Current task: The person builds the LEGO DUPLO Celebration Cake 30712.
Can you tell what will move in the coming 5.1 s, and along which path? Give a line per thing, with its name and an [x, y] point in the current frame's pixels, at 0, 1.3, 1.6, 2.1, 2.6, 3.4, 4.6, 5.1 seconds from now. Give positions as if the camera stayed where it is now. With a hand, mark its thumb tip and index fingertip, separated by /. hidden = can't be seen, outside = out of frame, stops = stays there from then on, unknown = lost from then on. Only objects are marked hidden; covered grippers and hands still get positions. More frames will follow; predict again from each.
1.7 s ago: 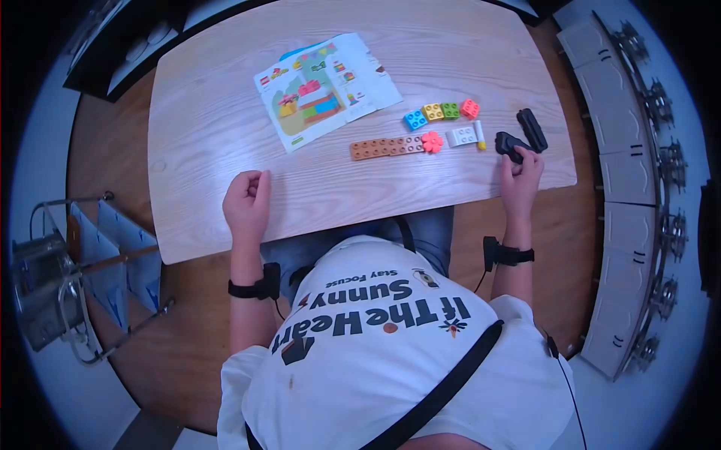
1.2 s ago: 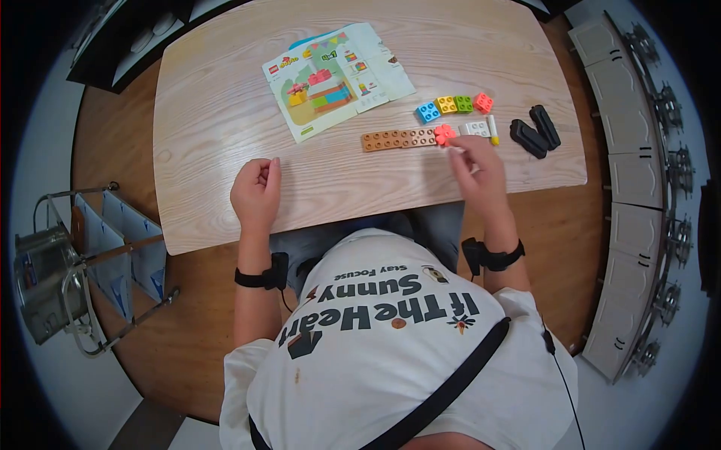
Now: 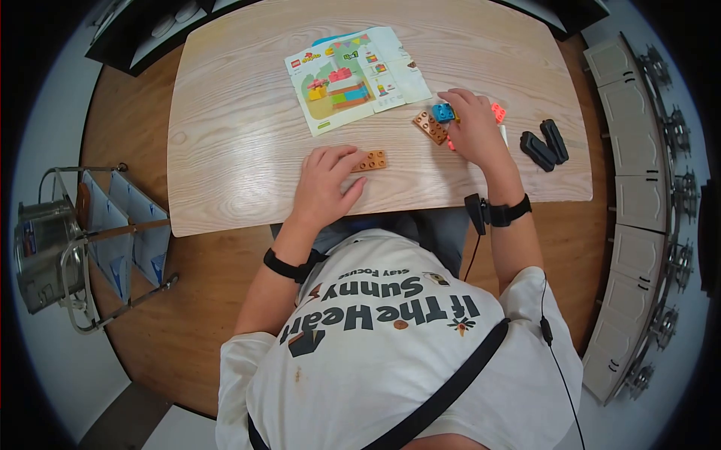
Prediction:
brown 2x4 plate: [367, 161] [369, 167] [382, 164] [382, 164] [382, 164] [373, 162] stops
blue number 1 brick: [443, 112] [368, 161] [368, 161] [368, 161] [368, 161] [368, 161] [368, 161] hidden
coral number 2 brick: [498, 112] [498, 112] [498, 112] [498, 112] [498, 112] hidden [389, 142] [373, 159]
left hand: [358, 178]/[362, 154] [356, 178]/[355, 149] [375, 148]/[382, 110] [400, 157]/[413, 117] [395, 168]/[388, 120] [366, 171]/[362, 141] [366, 173]/[363, 139] [369, 177]/[363, 140]
right hand: [453, 116]/[442, 95] [398, 165]/[394, 143] [426, 165]/[424, 160] [422, 167]/[422, 164] [473, 140]/[472, 135] [477, 117]/[473, 91] [400, 154]/[392, 130] [386, 168]/[377, 140]

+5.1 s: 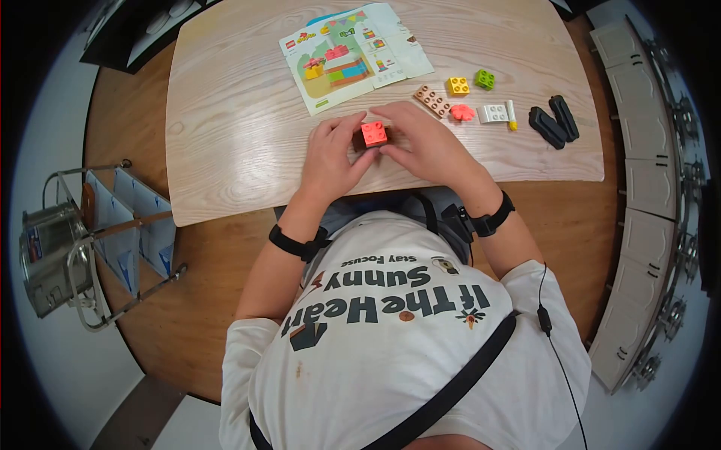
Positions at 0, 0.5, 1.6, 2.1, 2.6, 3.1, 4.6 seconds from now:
green number 3 brick: [484, 80] [484, 80] [484, 80] [461, 62] [368, 131] [374, 131] [374, 131]
left hand: [371, 153]/[363, 114] [459, 108]/outside [372, 166]/[342, 113] [361, 159]/[342, 123] [358, 153]/[346, 126] [358, 155]/[345, 115] [441, 141]/[435, 74]
right hand: [387, 142]/[376, 114] [433, 141]/[428, 132] [480, 113]/[477, 103] [463, 78]/[460, 52] [379, 146]/[360, 119] [393, 139]/[380, 99] [437, 132]/[432, 127]

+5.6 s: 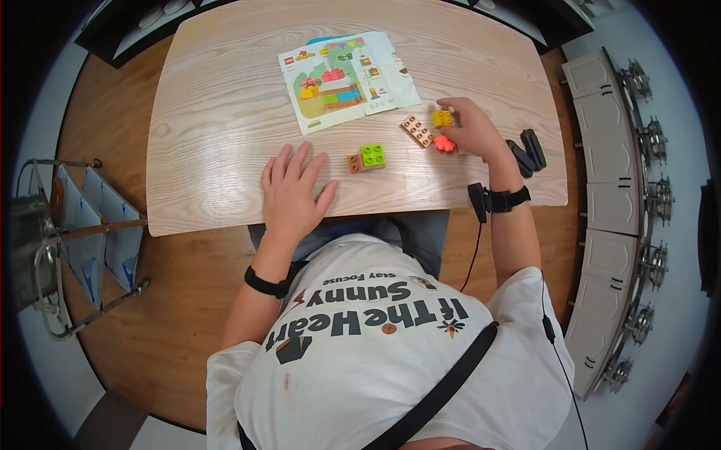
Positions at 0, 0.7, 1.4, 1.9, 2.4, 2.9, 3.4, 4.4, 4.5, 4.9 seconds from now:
yellow square brick: [443, 118] [393, 131] [373, 152] [372, 155] [374, 156] [375, 156] [377, 157] [366, 164] stops
white toy candle with yellow flame: [487, 147] [487, 147] [487, 147] [487, 147] [487, 147] [487, 147] [487, 147] [486, 147] [486, 146] [426, 146]
right hand: [444, 123]/[440, 105] [395, 149]/[387, 118] [380, 169]/[365, 138] [377, 171]/[361, 140] [432, 180]/[428, 158] [451, 172]/[446, 161] [447, 171]/[442, 161] [481, 158]/[490, 145] [482, 156]/[490, 143] [435, 153]/[434, 137]

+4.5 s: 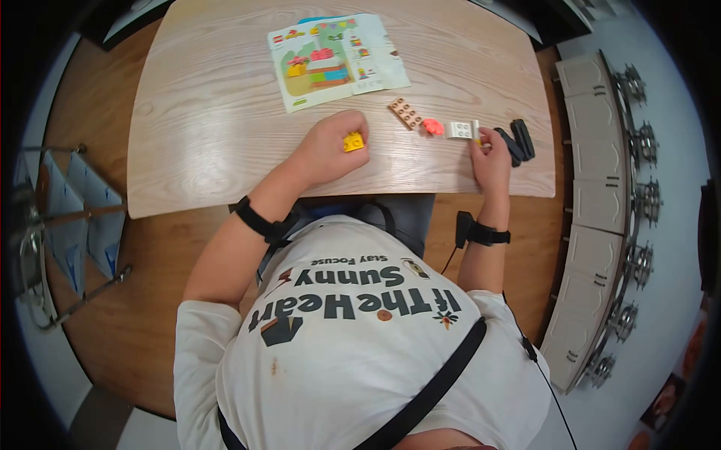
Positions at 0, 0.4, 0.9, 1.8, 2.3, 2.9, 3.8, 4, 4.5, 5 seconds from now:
white toy candle with yellow flame: [475, 133] [415, 124] [351, 132] hidden hidden [358, 130] [352, 133] [347, 133] [339, 139] [345, 140]
left hand: [364, 150]/[359, 142] [366, 148]/[359, 133] [367, 149]/[367, 121] [366, 152]/[376, 122] [372, 147]/[378, 127] [370, 142]/[376, 131] [367, 139]/[359, 145] [364, 140]/[357, 146] stops
right hand: [471, 142]/[480, 129] [425, 131]/[424, 115] [351, 128]/[359, 121] [337, 138]/[347, 133] [336, 139]/[338, 130] [358, 139]/[349, 118] [424, 117]/[420, 103] [473, 129]/[471, 123] [461, 141]/[467, 122] [452, 149]/[453, 126]

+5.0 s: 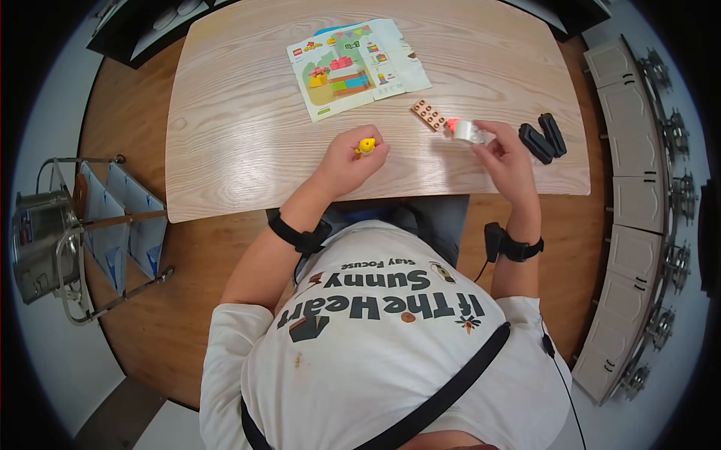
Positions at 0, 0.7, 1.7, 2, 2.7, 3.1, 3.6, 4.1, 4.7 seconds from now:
white rounded brick: [469, 132] [404, 144] [424, 114] [425, 110] [408, 132] [401, 148] stops
right hand: [475, 148]/[475, 124] [437, 129]/[433, 104] [427, 125]/[431, 107] [425, 120]/[433, 105] [419, 141]/[412, 118] [404, 159]/[394, 138] [404, 163]/[390, 139] [416, 149]/[409, 120] [451, 135]/[459, 121]

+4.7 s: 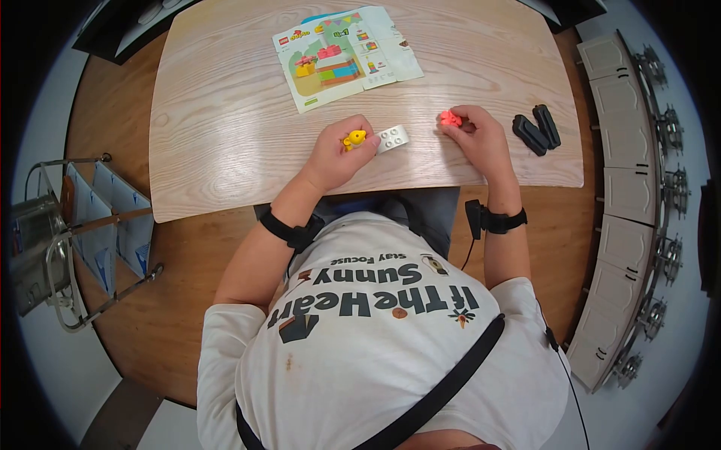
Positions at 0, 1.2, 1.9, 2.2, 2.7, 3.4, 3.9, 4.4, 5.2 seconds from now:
brown 2x4 plate: hidden hidden [357, 150] [341, 133] [321, 128] [297, 123] [284, 132] [258, 137] [253, 155]
brown 2x4 plate: hidden hidden hidden [410, 147] [442, 123] [469, 131] hidden hidden hidden
blue number 1 brick: hidden hidden hidden [335, 126] [315, 123] [292, 122] [277, 125] [253, 127] [250, 151]
coral number 2 brick: hidden hidden hidden [333, 111] [311, 109] [285, 113] [272, 114] [251, 112] [246, 147]
green number 3 brick: hidden hidden hidden [332, 95] [307, 96] [280, 101] [271, 101] [251, 97] [240, 142]
yellow square brick: [354, 141] [353, 140] [351, 139] [330, 79] [304, 80] [276, 85] [272, 86] [252, 81] [231, 134]
white toy candle with yellow flame: [357, 137] [356, 137] [351, 129] [326, 44] [296, 46] [263, 49] [278, 50] [253, 46] [216, 124]
white rounded brick: [392, 138] [388, 145] [384, 141] [415, 132] [443, 113] [471, 121] [483, 134] [482, 142] [476, 146]
coral flower piece: [451, 119] [392, 138] [395, 136] [407, 122] [448, 98] [480, 108] [489, 124] [491, 135] [483, 139]
left hand: [377, 142]/[369, 145] [376, 141]/[370, 145] [346, 168]/[339, 133] [333, 140]/[326, 110] [306, 130]/[303, 102] [275, 127]/[270, 94] [254, 129]/[260, 96] [225, 118]/[245, 97] [214, 123]/[237, 113]
right hand: [444, 126]/[452, 112] [392, 151]/[391, 133] [402, 152]/[401, 124] [419, 133]/[416, 113] [466, 112]/[442, 102] [497, 116]/[474, 101] [511, 122]/[484, 107] [506, 124]/[484, 114] [496, 127]/[479, 120]

